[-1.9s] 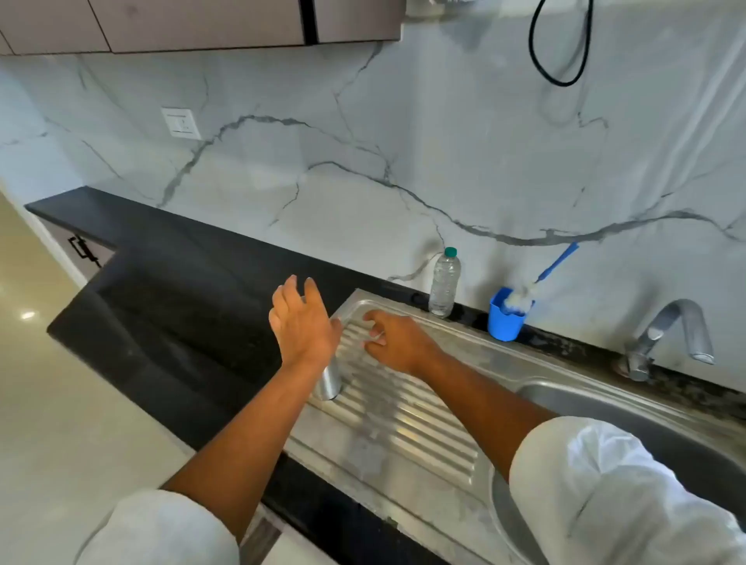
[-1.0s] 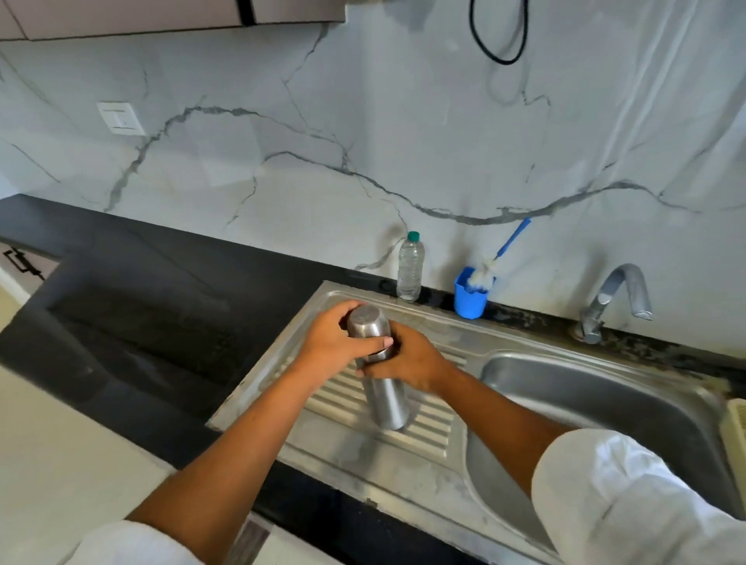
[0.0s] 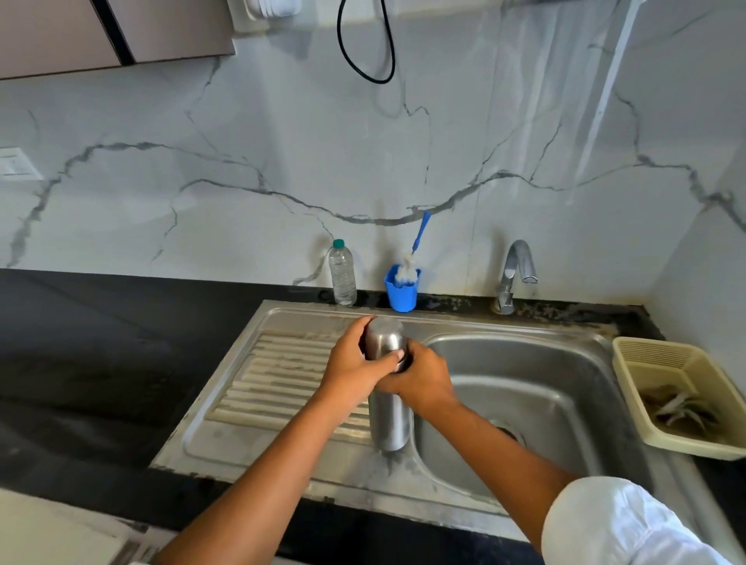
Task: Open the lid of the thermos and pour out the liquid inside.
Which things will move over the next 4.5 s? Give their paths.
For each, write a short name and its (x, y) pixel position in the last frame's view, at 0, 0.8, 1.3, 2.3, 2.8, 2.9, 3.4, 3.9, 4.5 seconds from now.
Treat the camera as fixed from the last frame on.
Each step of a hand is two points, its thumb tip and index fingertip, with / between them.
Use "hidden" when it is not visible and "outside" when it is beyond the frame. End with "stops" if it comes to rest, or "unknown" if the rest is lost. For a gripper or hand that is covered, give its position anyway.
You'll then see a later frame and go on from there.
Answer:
stainless steel thermos body: (388, 404) (396, 405) (397, 408) (397, 403) (386, 394) (385, 391) (364, 393) (342, 403) (334, 401)
steel cup lid: (386, 337) (379, 338) (380, 340) (350, 399) hidden hidden hidden hidden hidden
black thermos stopper: hidden hidden hidden (384, 345) (383, 315) (383, 309) (363, 303) (359, 315) (348, 317)
left hand: (403, 355)/(379, 320) (413, 343)/(377, 314) (401, 350)/(378, 320) (361, 420)/(345, 393) (408, 383)/(384, 341) (410, 376)/(382, 339) (394, 380)/(370, 338) (366, 400)/(366, 353) (362, 391)/(349, 345)
right hand: (374, 383)/(386, 356) (362, 382)/(383, 350) (362, 384)/(384, 351) (367, 388)/(387, 353) (355, 351)/(378, 321) (357, 320)/(379, 322) (344, 307)/(386, 312) (358, 333)/(338, 321) (359, 341)/(329, 330)

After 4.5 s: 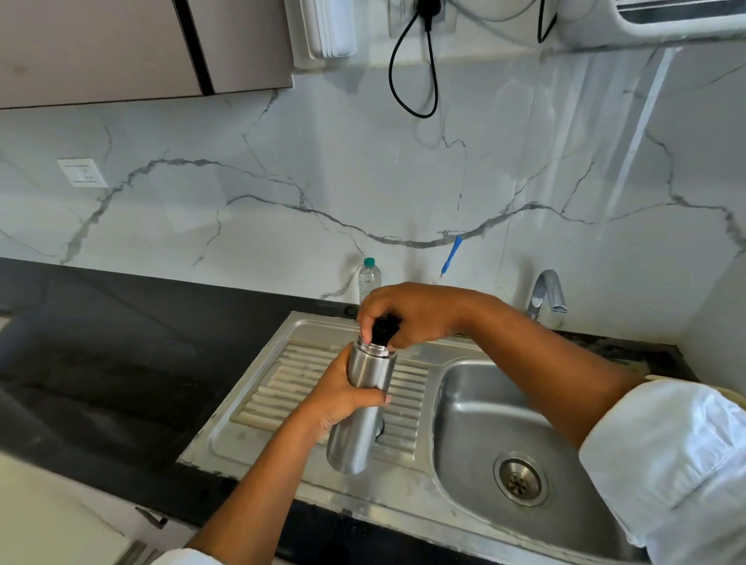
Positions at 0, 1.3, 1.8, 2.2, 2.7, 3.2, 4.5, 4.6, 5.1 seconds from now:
stainless steel thermos body: (361, 410) (290, 392) (281, 393) (289, 378) (423, 367) (525, 428) (561, 434) (562, 433) (559, 425)
black thermos stopper: (384, 328) (338, 358) (329, 408) stops
left hand: (389, 403)/(379, 358) (315, 389)/(291, 350) (306, 392)/(280, 355) (317, 375)/(287, 336) (448, 364)/(422, 330) (485, 400)/(473, 387) (480, 440)/(460, 375) stops
right hand: (391, 353)/(365, 340) (336, 376)/(331, 346) (336, 416)/(326, 396) (312, 408)/(309, 357) (413, 385)/(417, 333) (500, 438)/(515, 389) (547, 460)/(532, 400) (548, 460)/(532, 401) (548, 452)/(529, 395)

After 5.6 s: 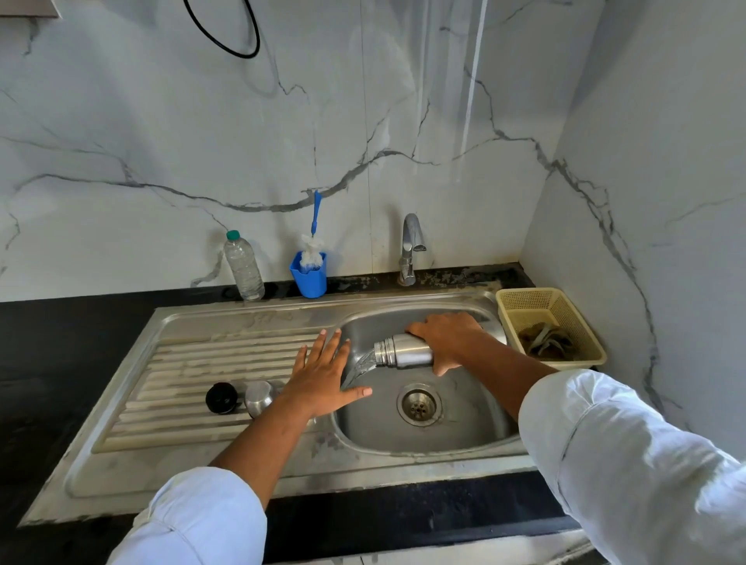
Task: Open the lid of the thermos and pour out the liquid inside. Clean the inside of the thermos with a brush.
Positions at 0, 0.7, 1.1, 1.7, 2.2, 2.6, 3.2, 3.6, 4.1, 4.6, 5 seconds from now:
stainless steel thermos body: (438, 346) (451, 338) (448, 326) (432, 320) (347, 304) (295, 293) (287, 300) (287, 302) (287, 301) (288, 298) (246, 286)
blue and white bottle brush: (312, 237) (312, 237) (312, 237) (312, 237) (312, 237) (313, 237) (309, 227) (306, 223) (304, 209) (311, 184) (306, 156)
left hand: (369, 389)/(346, 337) (381, 396)/(352, 344) (380, 391)/(355, 338) (375, 386)/(348, 339) (368, 322)/(341, 293) (319, 294)/(283, 276) (312, 302)/(277, 284) (313, 306)/(279, 287) (314, 306)/(278, 284) (314, 306)/(281, 283) (269, 309)/(241, 286)
right hand: (435, 374)/(409, 333) (453, 367)/(422, 327) (448, 344)/(416, 317) (424, 347)/(404, 309) (332, 313)/(332, 284) (309, 212)/(322, 191) (314, 191)/(309, 185) (306, 179)/(306, 175) (304, 161)/(305, 156) (314, 127)/(324, 127) (332, 82)/(345, 90)

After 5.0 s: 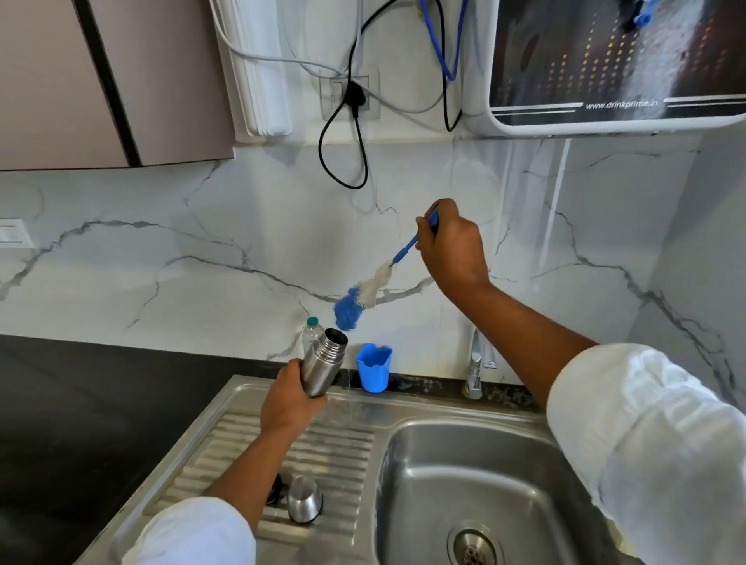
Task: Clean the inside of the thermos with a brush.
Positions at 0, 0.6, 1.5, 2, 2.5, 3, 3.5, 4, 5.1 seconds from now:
stainless steel thermos body: (315, 375) (272, 386) (272, 392) (266, 372) (273, 378) (308, 368) (345, 389) (398, 406) (419, 423)
blue and white bottle brush: (389, 267) (372, 276) (370, 288) (386, 317) (408, 333) (421, 356) (444, 378) (464, 433) (462, 458)
left hand: (330, 402)/(310, 375) (289, 410)/(266, 379) (293, 410)/(274, 379) (286, 394)/(271, 364) (291, 400)/(284, 364) (321, 394)/(321, 354) (360, 418)/(363, 372) (399, 428)/(414, 393) (418, 411)/(413, 416)
right hand: (422, 218)/(432, 224) (423, 216)/(429, 220) (421, 249)/(428, 247) (414, 314)/(414, 309) (421, 323)/(435, 331) (430, 351)/(442, 363) (468, 382)/(486, 379) (464, 431)/(472, 450) (463, 463)/(465, 483)

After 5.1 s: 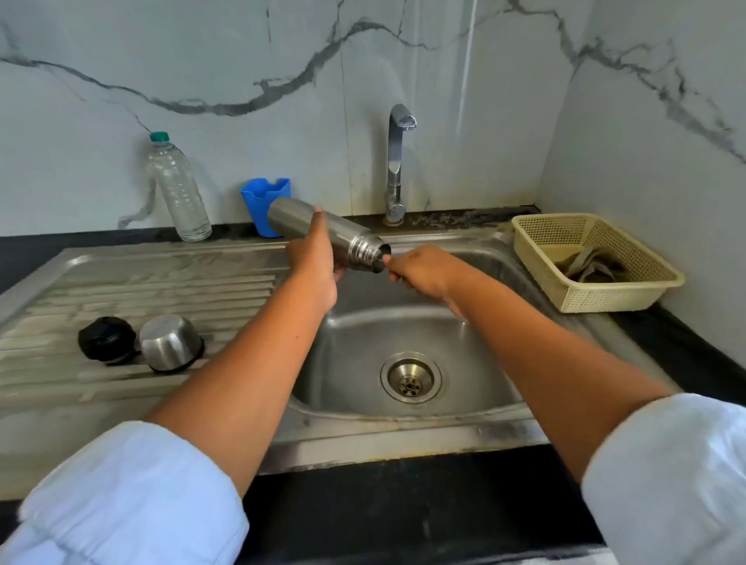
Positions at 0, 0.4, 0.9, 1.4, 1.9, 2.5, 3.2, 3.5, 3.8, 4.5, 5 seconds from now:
stainless steel thermos body: (328, 234) (319, 250) (335, 242) (327, 238) (319, 247) (330, 260) (320, 252) (322, 249) stops
blue and white bottle brush: (385, 259) (387, 300) (402, 291) (397, 300) (389, 301) (397, 310) (391, 305) (392, 301) (393, 298) (395, 296) (397, 292)
left hand: (322, 213)/(320, 231) (353, 241)/(333, 252) (363, 246)/(344, 252) (349, 231)/(343, 237) (346, 233)/(335, 240) (356, 252)/(343, 253) (346, 243)/(335, 248) (348, 241)/(340, 244) stops
right hand: (385, 257)/(389, 282) (387, 296)/(394, 323) (404, 291)/(413, 313) (399, 286)/(394, 319) (388, 303)/(401, 329) (399, 312)/(408, 335) (391, 307)/(396, 326) (396, 298)/(393, 321) (396, 294)/(391, 318) (401, 289)/(391, 314) (401, 286)/(394, 314)

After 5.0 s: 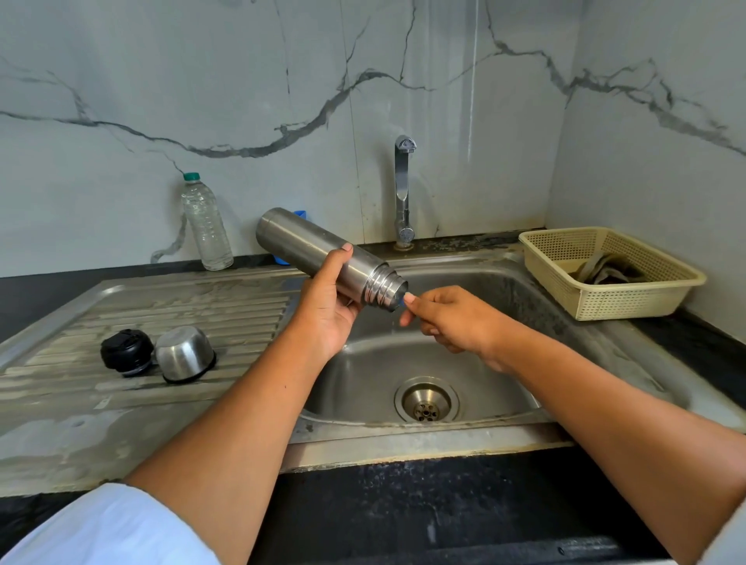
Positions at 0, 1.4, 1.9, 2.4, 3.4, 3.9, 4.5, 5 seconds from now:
stainless steel thermos body: (330, 259) (323, 263) (332, 270) (333, 268) (320, 256) (326, 249) (305, 250) (291, 262)
blue and white bottle brush: (402, 299) (399, 312) (407, 314) (403, 314) (406, 295) (391, 292) (377, 297) (370, 281)
left hand: (353, 250)/(347, 256) (338, 242)/(338, 255) (342, 253)/(347, 262) (349, 247)/(342, 261) (342, 246)/(328, 252) (325, 242)/(327, 249) (328, 231)/(327, 246) (308, 223)/(323, 249)
right hand: (406, 293)/(401, 323) (404, 301)/(393, 332) (413, 306)/(403, 335) (408, 311)/(408, 336) (417, 291)/(416, 309) (398, 293)/(395, 311) (383, 289)/(378, 319) (375, 283)/(383, 288)

